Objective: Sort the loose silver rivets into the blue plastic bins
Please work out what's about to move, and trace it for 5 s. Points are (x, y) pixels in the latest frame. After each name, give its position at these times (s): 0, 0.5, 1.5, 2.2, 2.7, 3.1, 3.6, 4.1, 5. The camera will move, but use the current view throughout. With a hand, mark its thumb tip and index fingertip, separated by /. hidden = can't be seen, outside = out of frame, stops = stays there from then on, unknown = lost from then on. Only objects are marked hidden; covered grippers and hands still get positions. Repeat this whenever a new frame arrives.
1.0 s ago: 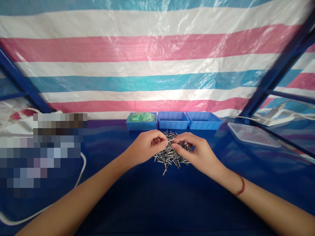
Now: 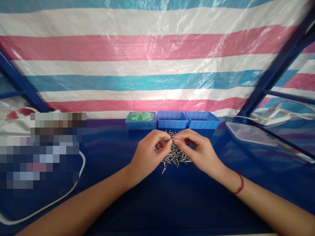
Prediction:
silver rivet: (172, 139) (180, 117) hidden hidden hidden hidden hidden hidden hidden
left hand: (169, 142)/(169, 142) (160, 130)/(158, 126) (159, 150)/(161, 152) (160, 149)/(158, 150) (167, 138)/(167, 139) (170, 138)/(171, 139) (170, 139)/(170, 138) (169, 139)/(170, 140) (149, 149)/(149, 151)
right hand: (176, 141)/(174, 141) (182, 119)/(181, 123) (179, 135)/(175, 130) (177, 139)/(173, 134) (172, 144)/(171, 143) (172, 143)/(172, 145) (172, 140)/(172, 142) (177, 140)/(175, 135) (177, 127)/(176, 121)

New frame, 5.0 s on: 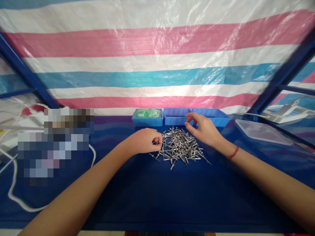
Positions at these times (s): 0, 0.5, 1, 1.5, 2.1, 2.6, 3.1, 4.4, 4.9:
silver rivet: hidden hidden (162, 138) (180, 132) (180, 133) (181, 131) (188, 108) hidden hidden
left hand: (158, 145)/(158, 147) (160, 143)/(159, 147) (160, 138)/(159, 142) (177, 134)/(177, 135) (181, 137)/(180, 136) (179, 135)/(178, 133) (163, 132)/(164, 136) (166, 139)/(165, 141) (176, 137)/(177, 132)
right hand: (186, 123)/(184, 117) (185, 133)/(181, 128) (184, 136)/(180, 132) (182, 134)/(180, 134) (184, 135)/(178, 133) (182, 135)/(179, 136) (186, 109)/(186, 113) (180, 139)/(179, 143) (180, 138)/(176, 140)

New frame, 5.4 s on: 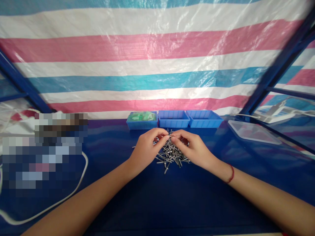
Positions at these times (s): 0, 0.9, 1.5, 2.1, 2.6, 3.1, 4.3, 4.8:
silver rivet: (170, 136) (174, 127) hidden hidden hidden hidden hidden hidden
silver rivet: hidden hidden hidden hidden (171, 140) (173, 138) (176, 127) hidden
left hand: (167, 138)/(167, 138) (163, 134)/(164, 134) (155, 148)/(157, 149) (160, 146)/(159, 148) (169, 141)/(169, 142) (169, 141)/(170, 140) (164, 136)/(167, 130) (162, 146)/(171, 144)
right hand: (172, 139)/(170, 141) (178, 129)/(178, 131) (181, 121)/(180, 118) (178, 137)/(176, 134) (172, 143)/(169, 145) (174, 140)/(172, 145) (179, 128)/(179, 129) (179, 117)/(179, 114)

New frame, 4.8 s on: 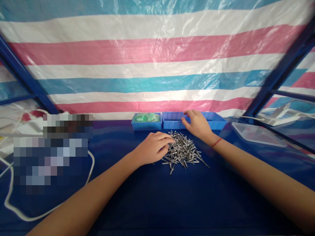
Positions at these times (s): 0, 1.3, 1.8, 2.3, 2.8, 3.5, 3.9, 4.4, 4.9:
silver rivet: hidden hidden hidden (182, 146) (180, 139) (182, 140) (181, 139) (183, 119) hidden
left hand: (168, 146)/(177, 144) (175, 151)/(177, 147) (175, 151)/(177, 148) (176, 151)/(177, 147) (176, 142)/(177, 138) (179, 145)/(180, 145) (176, 142)/(177, 140) (172, 138)/(173, 136) (174, 147)/(172, 149)
right hand: (183, 118)/(183, 115) (184, 145)/(183, 147) (185, 145)/(185, 148) (184, 145)/(185, 149) (186, 139)/(182, 139) (185, 141)/(184, 140) (184, 140)/(182, 140) (187, 121)/(186, 124) (187, 128)/(185, 122)

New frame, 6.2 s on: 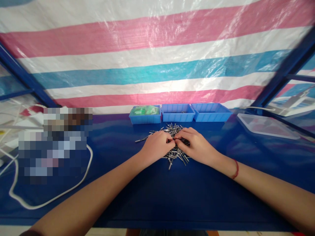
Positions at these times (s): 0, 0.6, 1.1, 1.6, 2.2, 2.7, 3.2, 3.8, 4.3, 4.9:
silver rivet: (174, 139) (178, 134) (180, 134) (180, 133) (180, 122) hidden hidden hidden hidden hidden
left hand: (174, 141)/(171, 148) (178, 137)/(177, 137) (178, 137)/(179, 137) (177, 135)/(178, 135) (172, 133)/(174, 130) (160, 132)/(163, 133) (169, 135)/(169, 137) (174, 134)/(173, 134) (172, 132)/(173, 132) (171, 131)/(173, 131)
right hand: (177, 140)/(175, 143) (179, 137)/(176, 139) (179, 138)/(179, 142) (183, 135)/(183, 136) (183, 124)/(185, 128) (179, 109)/(182, 110) (181, 128)/(179, 130) (176, 135)/(173, 139) (176, 133)/(175, 135) (177, 133)/(178, 132)

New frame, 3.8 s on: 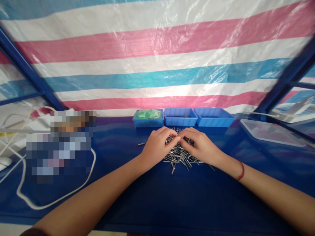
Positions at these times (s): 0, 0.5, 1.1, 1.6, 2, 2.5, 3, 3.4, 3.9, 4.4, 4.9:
silver rivet: (179, 136) (178, 134) (178, 134) (178, 135) (180, 116) hidden hidden hidden hidden hidden hidden
left hand: (178, 138)/(176, 138) (176, 136)/(177, 136) (174, 135)/(177, 135) (174, 135)/(176, 137) (170, 138)/(173, 135) (167, 138)/(167, 140) (177, 144)/(178, 144) (175, 145)/(175, 145) (177, 140)/(175, 140) (180, 140)/(181, 138) (178, 137)/(179, 137)
right hand: (179, 139)/(177, 143) (179, 137)/(178, 139) (181, 137)/(181, 136) (181, 137)/(183, 139) (181, 116)/(183, 118) (182, 115)/(184, 117) (189, 132)/(189, 136) (188, 136)/(186, 141) (185, 142)/(182, 144) (181, 141)/(181, 146) (182, 139)/(181, 141)

